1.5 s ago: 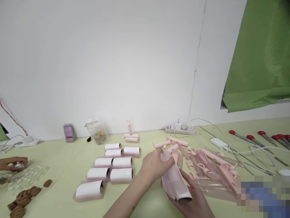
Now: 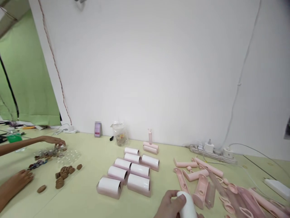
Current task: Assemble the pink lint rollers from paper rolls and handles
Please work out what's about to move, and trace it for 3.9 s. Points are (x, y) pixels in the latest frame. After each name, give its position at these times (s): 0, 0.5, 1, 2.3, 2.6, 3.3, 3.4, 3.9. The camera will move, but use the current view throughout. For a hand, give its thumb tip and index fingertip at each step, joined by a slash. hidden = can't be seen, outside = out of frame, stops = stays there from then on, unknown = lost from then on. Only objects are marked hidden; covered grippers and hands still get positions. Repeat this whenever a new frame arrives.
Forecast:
white paper roll: (187, 206) outside outside outside (171, 191) (198, 212) (200, 213) outside
round pink end cap: hidden hidden (181, 207) (179, 205) (161, 167) hidden hidden hidden
round pink end cap: hidden hidden outside outside (200, 216) (197, 201) (199, 205) outside
left hand: (182, 192)/(181, 196) (163, 187)/(183, 199) (176, 208)/(182, 207) (174, 205)/(179, 203) (161, 172)/(163, 167) outside/(203, 205) outside/(206, 210) (190, 210)/(186, 183)

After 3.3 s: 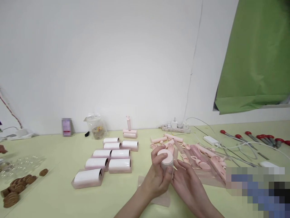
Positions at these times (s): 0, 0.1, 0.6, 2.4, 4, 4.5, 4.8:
white paper roll: (166, 163) (168, 164) (172, 174) (134, 165) hidden hidden hidden
round pink end cap: (165, 157) (167, 159) (175, 180) (139, 179) hidden hidden hidden
left hand: (169, 168)/(169, 157) (171, 171)/(171, 159) (161, 164)/(158, 148) (124, 153)/(131, 149) unknown
right hand: (177, 159)/(166, 153) (178, 159)/(167, 155) (171, 178)/(167, 149) (138, 150)/(138, 149) unknown

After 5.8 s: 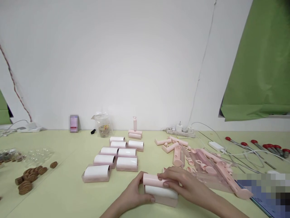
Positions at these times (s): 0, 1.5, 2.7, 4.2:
white paper roll: (161, 191) (163, 197) stops
translucent pink roller cover: (161, 199) (163, 203) (163, 204) (162, 206)
pink roller frame: (159, 181) (164, 187) stops
left hand: (155, 202)/(151, 179) (155, 202)/(152, 177) (155, 202)/(152, 178) (158, 204)/(152, 174)
right hand: (166, 181)/(158, 179) (185, 153)/(188, 159) unknown

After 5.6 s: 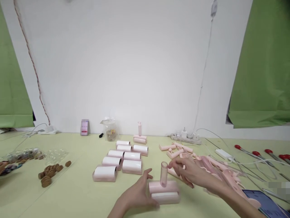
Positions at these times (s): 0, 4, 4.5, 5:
white paper roll: (164, 196) (152, 144) (152, 140) (154, 140)
translucent pink roller cover: (164, 200) (151, 147) (152, 141) (154, 142)
pink roller frame: (164, 187) (154, 139) stops
pink tube handle: (164, 174) (155, 127) (153, 129) (154, 129)
left hand: (157, 208)/(150, 169) (125, 124)/(128, 120) (60, 132)/(67, 131) (99, 130)/(107, 138)
right hand: (171, 167)/(171, 170) (153, 114)/(153, 121) (148, 124)/(149, 121) (138, 180)/(131, 168)

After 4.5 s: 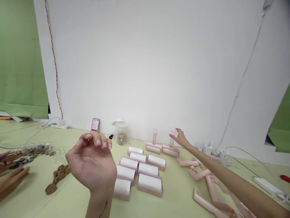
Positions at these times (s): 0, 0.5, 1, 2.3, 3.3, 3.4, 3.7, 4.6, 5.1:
white paper roll: (150, 183) (157, 191) (210, 196) (218, 208) outside outside (213, 203) outside (220, 215)
translucent pink roller cover: (150, 190) (157, 199) (205, 202) (201, 184) (212, 202) (214, 205) (218, 211) stops
round pink end cap: hidden hidden hidden hidden (193, 216) outside outside (194, 200) (173, 179)
left hand: (83, 141)/(91, 142) (135, 147)/(146, 162) (195, 179)/(180, 172) (194, 171)/(175, 154) (185, 194)/(185, 188) (198, 207)/(199, 203) (172, 179)/(180, 180) (200, 212)/(190, 193) (184, 195)/(169, 178)
right hand: (168, 134)/(168, 130) (157, 205)/(149, 187) (197, 187)/(184, 184) (199, 192)/(190, 193) (201, 200)/(191, 203) (195, 204)/(192, 217) (196, 216)/(188, 213) (202, 211)/(191, 198) (201, 212)/(189, 206)

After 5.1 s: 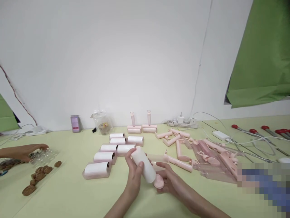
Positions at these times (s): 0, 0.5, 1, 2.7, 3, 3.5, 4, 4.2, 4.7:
white paper roll: (144, 165) (155, 174) (159, 177) (137, 161) (134, 159) (134, 159) (141, 149) (144, 144) (144, 150)
pink roller frame: (179, 163) (179, 163) (179, 163) (179, 163) (179, 163) (169, 152) (152, 162) (152, 146) (150, 151)
round pink end cap: (158, 181) (154, 168) (160, 177) (136, 177) (134, 174) (135, 174) (144, 161) (148, 156) (149, 163)
left hand: (142, 160)/(135, 150) (155, 180)/(158, 169) (160, 188)/(167, 180) (134, 148)/(140, 151) (131, 149)/(137, 149) (131, 147)/(138, 149) unknown
right hand: (160, 167)/(154, 166) (162, 160)/(151, 159) (166, 173)/(154, 157) unknown

